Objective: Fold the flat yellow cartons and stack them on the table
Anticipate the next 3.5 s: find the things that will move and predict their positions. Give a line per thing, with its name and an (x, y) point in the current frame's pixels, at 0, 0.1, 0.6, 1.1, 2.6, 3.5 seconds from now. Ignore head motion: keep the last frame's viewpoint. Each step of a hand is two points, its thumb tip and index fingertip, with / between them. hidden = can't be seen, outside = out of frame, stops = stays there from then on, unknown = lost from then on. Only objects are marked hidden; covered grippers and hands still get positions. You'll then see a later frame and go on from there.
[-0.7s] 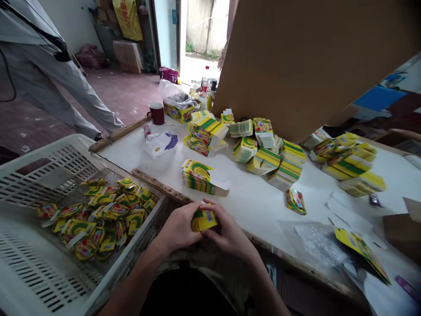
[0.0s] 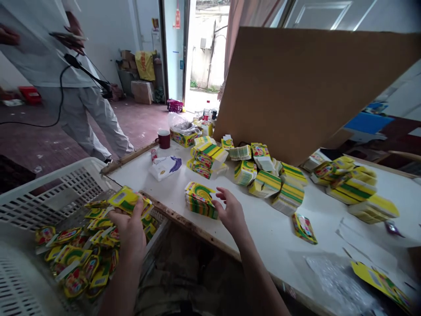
yellow carton: (201, 192) (200, 192) (200, 193) (169, 230) (205, 243) (204, 237)
left hand: (142, 198)/(124, 201) (143, 199)/(122, 202) (157, 211)/(157, 202) unknown
right hand: (214, 201)/(216, 190) (212, 202)/(213, 190) (204, 209)/(209, 191) (175, 256)/(178, 230) (210, 230)/(198, 223) (211, 248)/(203, 238)

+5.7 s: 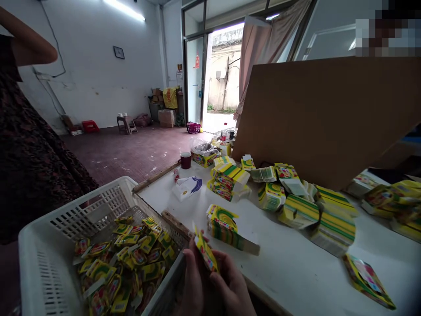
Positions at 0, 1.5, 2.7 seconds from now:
yellow carton: (205, 251) (237, 285) (223, 256)
left hand: (187, 247)/(204, 239) (248, 307)/(240, 258) (226, 273)/(214, 237)
right hand: (213, 272)/(209, 253) (238, 266)/(232, 243) (231, 268)/(235, 237)

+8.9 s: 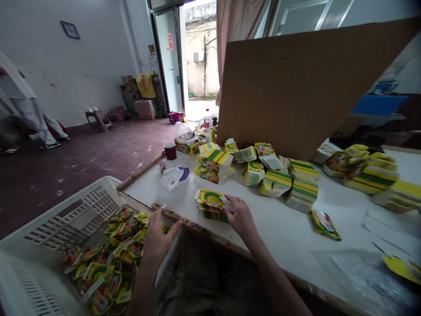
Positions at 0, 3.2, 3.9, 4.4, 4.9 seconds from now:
yellow carton: (212, 199) (214, 238) (204, 229) hidden hidden
yellow carton: hidden (212, 197) (212, 197) (210, 196) (179, 238)
right hand: (225, 206)/(223, 196) (215, 249)/(206, 223) (214, 235)/(216, 206) (222, 210)/(221, 195) (192, 267)/(190, 238)

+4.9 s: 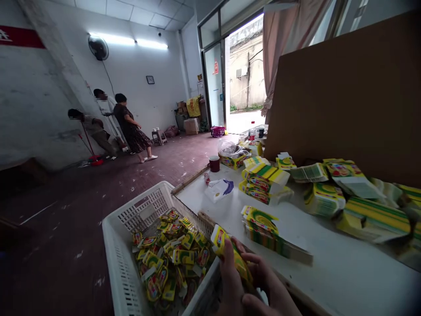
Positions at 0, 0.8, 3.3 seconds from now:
yellow carton: (230, 253) (256, 254) (237, 232)
left hand: (228, 241)/(242, 244) (244, 240)/(246, 238) (250, 243)/(239, 225)
right hand: (246, 289)/(241, 258) (264, 265)/(260, 263) (278, 237)/(276, 222)

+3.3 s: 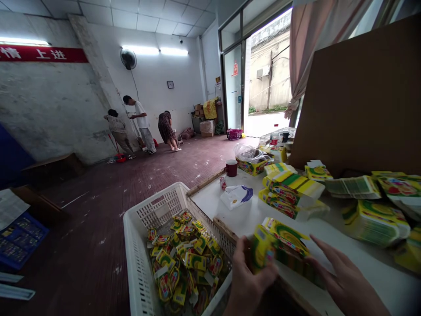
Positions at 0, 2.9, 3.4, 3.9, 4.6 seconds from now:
yellow carton: (288, 236) (316, 299) (305, 302) (300, 298) hidden
left hand: (278, 264)/(262, 240) (318, 315)/(316, 290) outside/(303, 284) outside/(299, 279) (240, 244)/(246, 240)

